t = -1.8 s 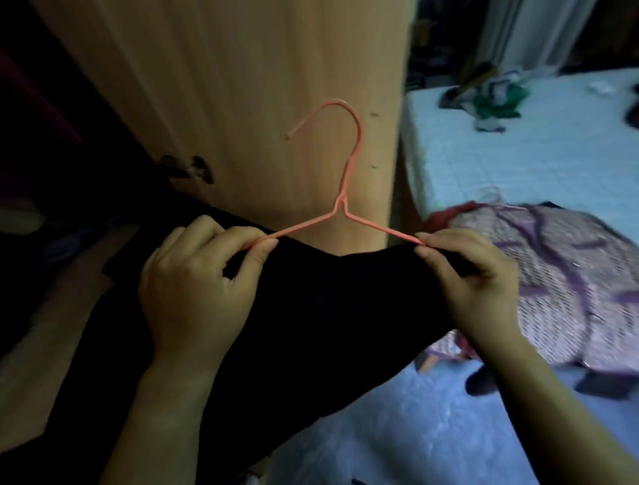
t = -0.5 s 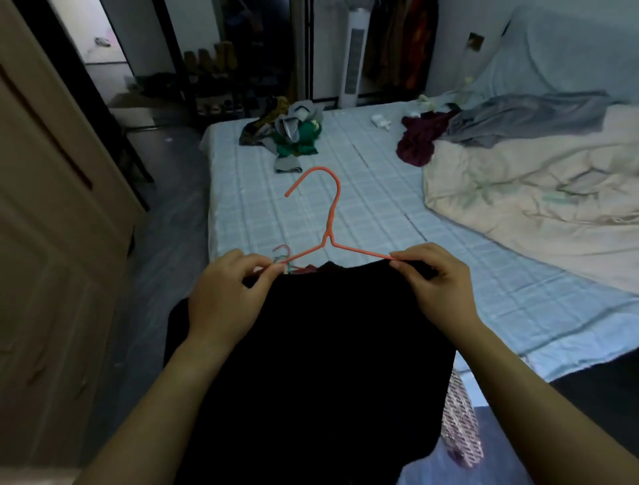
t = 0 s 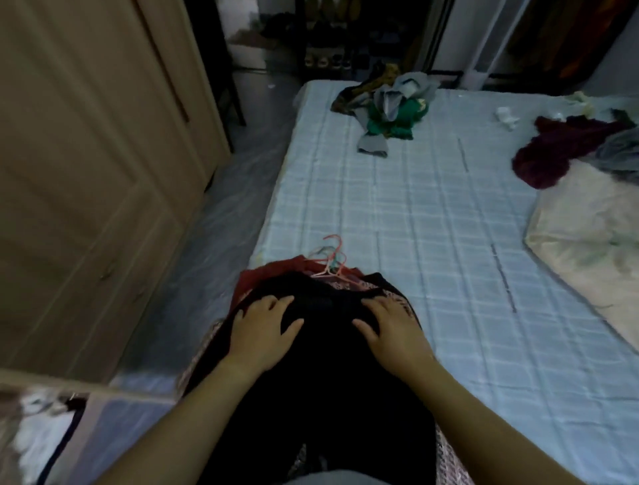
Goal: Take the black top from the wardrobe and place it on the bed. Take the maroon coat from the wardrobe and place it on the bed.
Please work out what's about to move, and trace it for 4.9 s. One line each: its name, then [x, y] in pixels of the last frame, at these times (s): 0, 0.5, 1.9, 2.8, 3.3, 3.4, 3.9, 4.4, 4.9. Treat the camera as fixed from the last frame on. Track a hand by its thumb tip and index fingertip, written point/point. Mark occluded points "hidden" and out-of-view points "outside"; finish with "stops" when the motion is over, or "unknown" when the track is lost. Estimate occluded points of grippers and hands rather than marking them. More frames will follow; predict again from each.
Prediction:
black trousers on orange hanger: [324, 375] [251, 410] stops
left hand: [300, 317]/[289, 295] [195, 468]/[172, 450] unknown
right hand: [356, 319]/[362, 302] [247, 390]/[252, 360] unknown

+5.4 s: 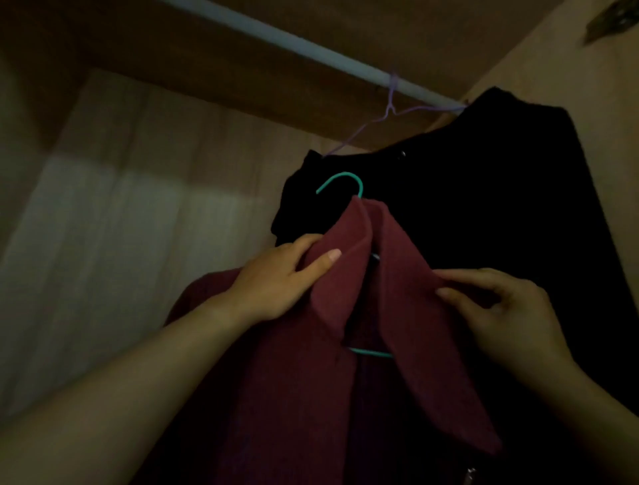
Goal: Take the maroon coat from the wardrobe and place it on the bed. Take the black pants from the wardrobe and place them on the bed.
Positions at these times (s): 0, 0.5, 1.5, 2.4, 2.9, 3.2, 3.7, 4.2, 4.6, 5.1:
maroon coat on teal hanger: [339, 390] outside hidden hidden hidden hidden hidden hidden hidden hidden
left hand: [335, 251]/[332, 233] outside/[345, 462] unknown
right hand: [435, 292]/[431, 274] outside unknown

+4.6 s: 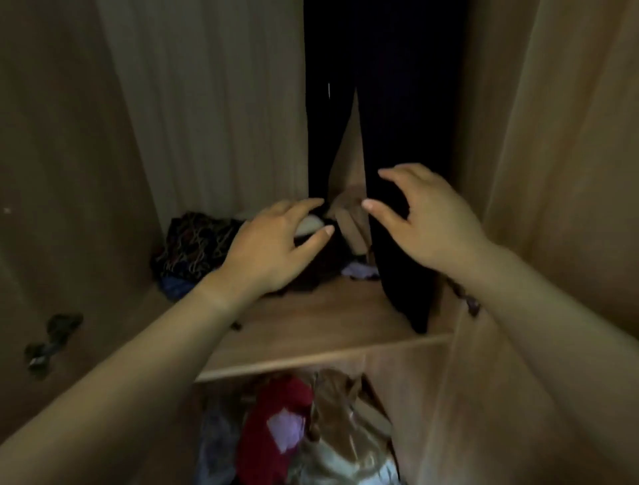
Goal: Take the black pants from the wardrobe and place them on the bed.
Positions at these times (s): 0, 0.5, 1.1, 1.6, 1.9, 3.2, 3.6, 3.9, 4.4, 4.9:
black drawstring pants on purple hanger: [399, 100] [399, 100] outside outside outside [337, 203] [356, 295] [387, 396] outside hidden
left hand: [330, 227]/[322, 198] outside outside outside outside [304, 118]/[302, 102] [320, 213]/[325, 215] [341, 302]/[345, 308] outside unknown
right hand: [365, 198]/[380, 166] outside outside outside outside [388, 111]/[377, 103] [408, 231]/[407, 223] [445, 379]/[439, 366] unknown

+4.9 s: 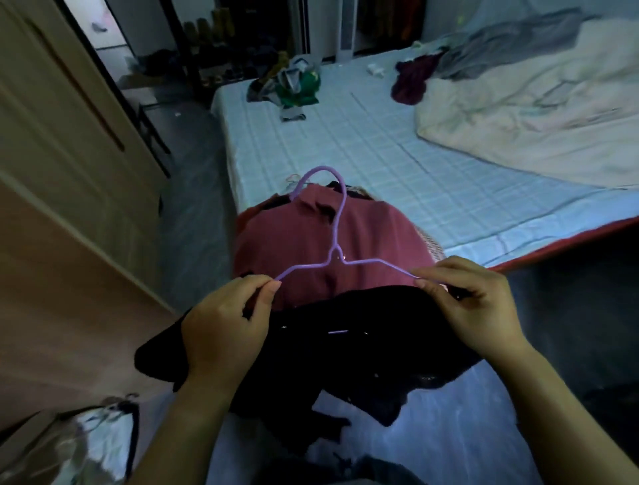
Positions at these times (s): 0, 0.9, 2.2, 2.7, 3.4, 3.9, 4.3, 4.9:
black drawstring pants on purple hanger: [329, 355] [328, 241] [365, 245] [557, 251] outside outside [612, 101] [593, 112]
left hand: [270, 280]/[269, 283] [304, 187]/[305, 192] [354, 196]/[353, 198] [567, 185]/[557, 190] outside outside [603, 52]/[590, 52] [551, 115]/[527, 126]
right hand: [418, 281]/[411, 271] [368, 188]/[365, 183] [432, 204]/[433, 195] outside outside outside [633, 62]/[636, 55] [552, 115]/[536, 114]

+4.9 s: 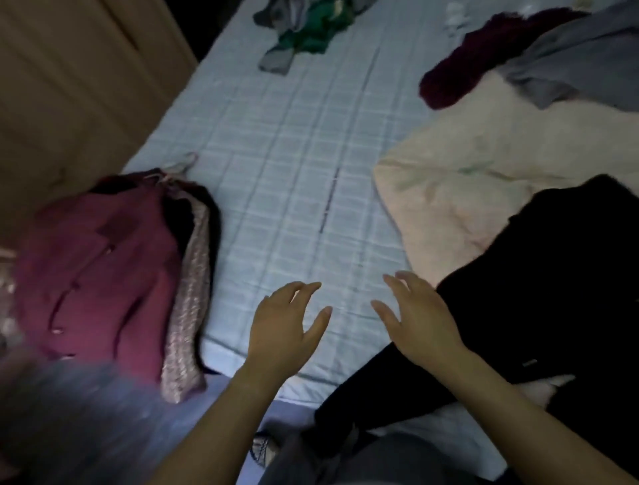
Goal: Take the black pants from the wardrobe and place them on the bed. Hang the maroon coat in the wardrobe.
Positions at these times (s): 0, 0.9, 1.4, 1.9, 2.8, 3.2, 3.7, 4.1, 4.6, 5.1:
maroon coat on teal hanger: [100, 280] [100, 280] [100, 280] [114, 274] [36, 398] outside [242, 353] [283, 280] [287, 242] [282, 284]
left hand: [327, 306]/[319, 287] outside [38, 202]/[63, 201] [102, 197]/[112, 195] outside outside/[19, 434] [193, 252]/[191, 255] [240, 172]/[242, 174] [249, 137]/[249, 138] [247, 264]/[249, 260]
right hand: [372, 299]/[385, 272] [46, 270]/[69, 254] [120, 220]/[141, 213] [137, 223]/[152, 224] [29, 476]/[35, 462] outside [326, 355]/[339, 333] [356, 187]/[360, 176] [334, 152]/[336, 146] [316, 266]/[324, 257]

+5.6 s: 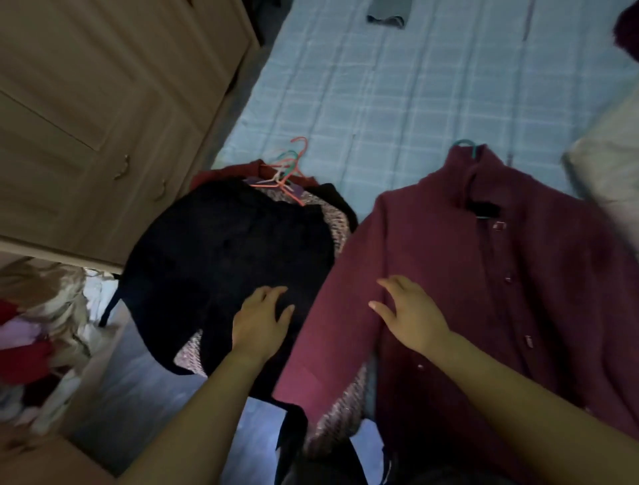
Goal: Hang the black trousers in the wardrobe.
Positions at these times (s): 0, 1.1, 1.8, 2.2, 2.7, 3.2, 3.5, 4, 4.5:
black trousers on orange hanger: [230, 270] [236, 280] [142, 405] [101, 451] outside outside hidden hidden outside
left hand: [290, 304]/[282, 285] [201, 199]/[205, 188] [14, 394]/[25, 370] outside/[19, 396] outside unknown
right hand: [371, 300]/[379, 277] [287, 230]/[291, 222] [157, 418]/[158, 399] outside outside unknown

